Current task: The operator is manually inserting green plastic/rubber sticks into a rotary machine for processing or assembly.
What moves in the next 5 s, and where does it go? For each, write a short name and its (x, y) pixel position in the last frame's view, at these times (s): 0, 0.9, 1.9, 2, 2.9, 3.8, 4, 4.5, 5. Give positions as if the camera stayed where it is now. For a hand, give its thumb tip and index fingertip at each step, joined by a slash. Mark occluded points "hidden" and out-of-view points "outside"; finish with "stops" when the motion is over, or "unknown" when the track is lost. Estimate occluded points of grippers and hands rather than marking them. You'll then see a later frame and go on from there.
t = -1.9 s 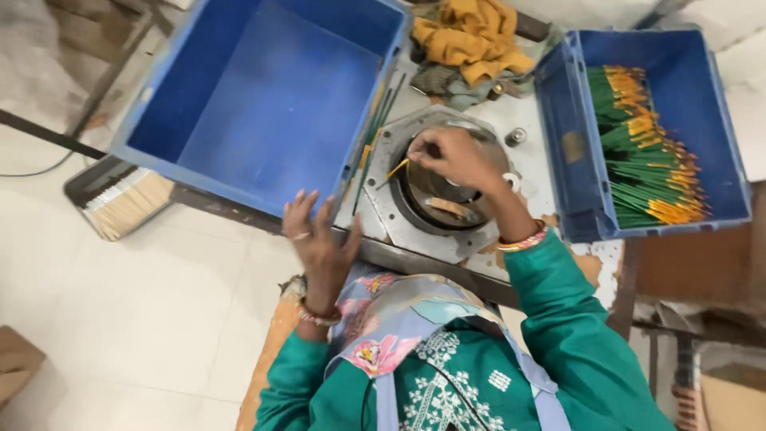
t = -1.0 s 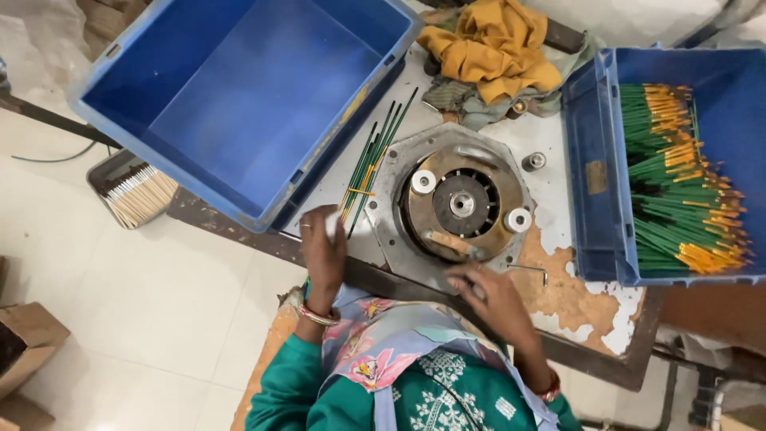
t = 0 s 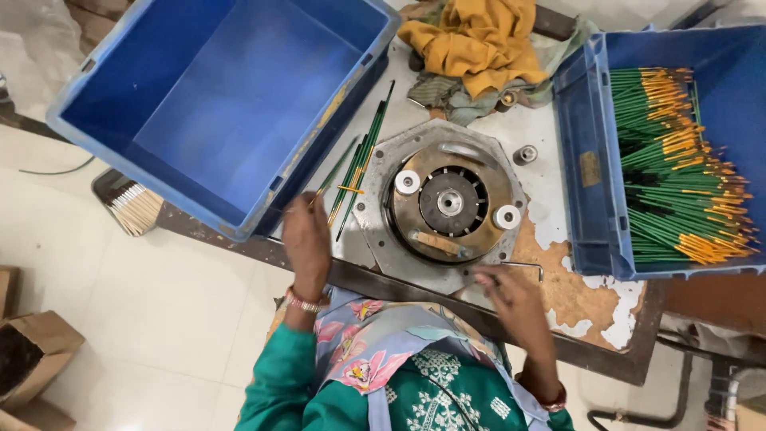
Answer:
green paintbrush handle: (336, 168) (475, 252) (465, 260) (465, 260) (461, 261) (451, 260) (453, 256) (449, 256) (448, 262)
small steel cylinder: (524, 154) (558, 220) (476, 247) (501, 271) (481, 251) (468, 245) (491, 256) (472, 242) (468, 245)
left hand: (319, 199)/(313, 197) (448, 272)/(456, 273) (451, 278)/(455, 276) (452, 276)/(455, 273) (448, 278)/(452, 278) (445, 276)/(456, 280) (445, 273)/(459, 280) (447, 275)/(457, 279) (451, 280)/(453, 278)
right hand: (482, 279)/(482, 269) (563, 228)/(568, 229) (485, 270)/(485, 256) (485, 269)/(497, 252) (485, 268)/(491, 250) (492, 275)/(511, 260) (490, 274)/(509, 254) (497, 269)/(512, 258) (482, 267)/(496, 247)

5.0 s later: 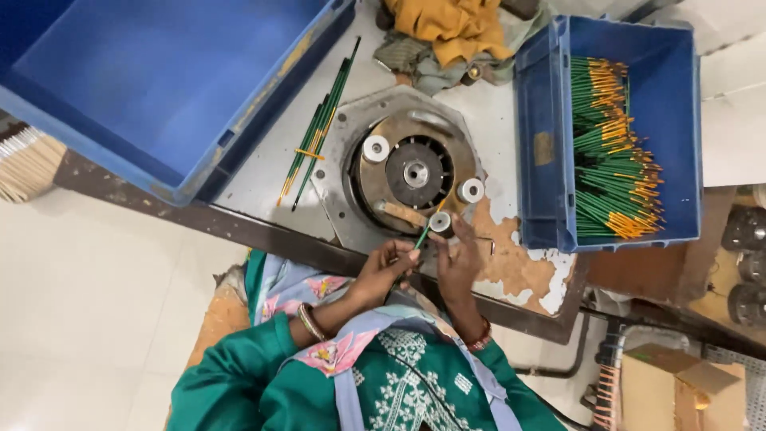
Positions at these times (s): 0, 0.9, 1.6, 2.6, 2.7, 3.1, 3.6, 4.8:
small steel cylinder: (440, 223) (462, 241) (472, 244) (444, 223) (459, 237) (451, 223) (451, 227) (466, 249)
small gold brush ferrule: (443, 204) (438, 217) (439, 216) (443, 203) (438, 218) (444, 205) (441, 211) (399, 220)
left hand: (413, 257)/(414, 255) (415, 260)/(413, 256) (411, 252)/(418, 256) (415, 255)/(416, 253) (415, 258)/(416, 254) (418, 258)/(415, 252) (414, 252)/(418, 255) (409, 239)/(413, 229)
right hand: (447, 245)/(463, 226) (454, 248)/(472, 231) (453, 246)/(463, 230) (456, 248)/(471, 231) (453, 244)/(467, 224) (449, 246)/(455, 234) (443, 243)/(459, 227) (430, 261)/(415, 271)

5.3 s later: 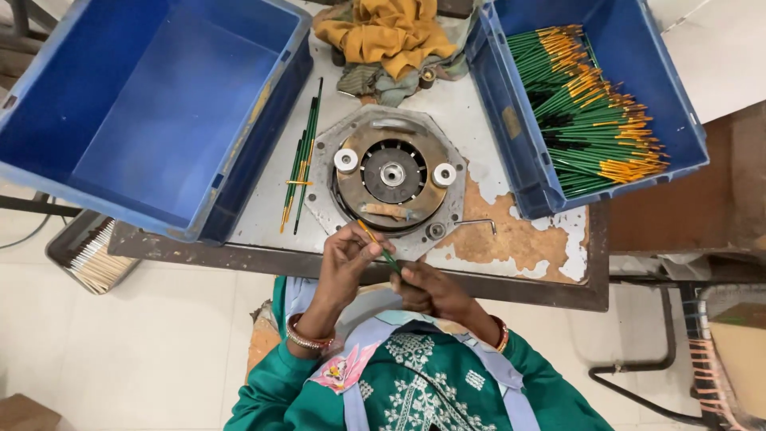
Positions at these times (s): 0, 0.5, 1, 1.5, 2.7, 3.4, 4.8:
empty blue plastic bin: (146, 105) (146, 105) (146, 105) (146, 105) (134, 149) (146, 107) (146, 107)
green paintbrush handle: (393, 262) (406, 282) (400, 280) (389, 253) (387, 196) (406, 184) hidden
small gold brush ferrule: (367, 232) (382, 253) (378, 247) (314, 203) (216, 80) (194, 100) hidden
left hand: (380, 249)/(377, 246) (394, 268)/(392, 263) (388, 263)/(388, 259) (334, 212)/(328, 212) (214, 250)/(219, 252) (203, 103)/(188, 94) (232, 164)/(254, 164)
right hand: (409, 272)/(401, 292) (417, 294)/(411, 309) (417, 285)/(420, 308) (396, 263)/(395, 249) (384, 198)/(380, 200) (409, 190)/(406, 190) (390, 224)/(388, 208)

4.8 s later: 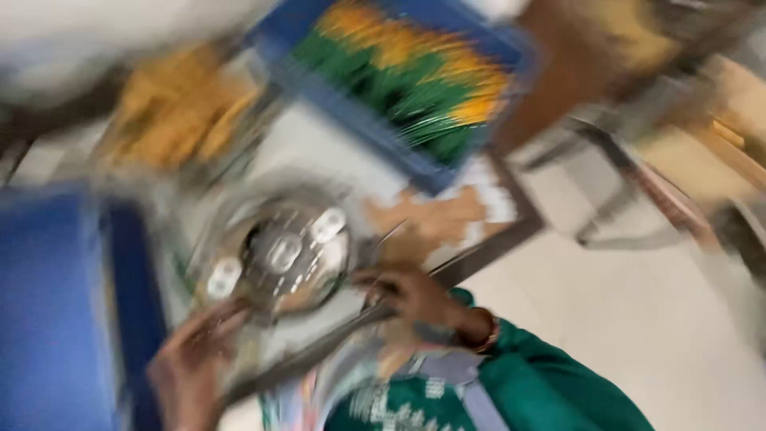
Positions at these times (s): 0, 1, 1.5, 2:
green paintbrush handle: hidden (348, 331) (358, 339) (315, 243)
left hand: (184, 341)/(205, 322) (319, 355)/(322, 340) (320, 367)/(330, 345) (308, 256)/(289, 236)
right hand: (367, 297)/(354, 283) (382, 327)/(364, 322) (377, 329)/(364, 318) (305, 250)/(309, 245)

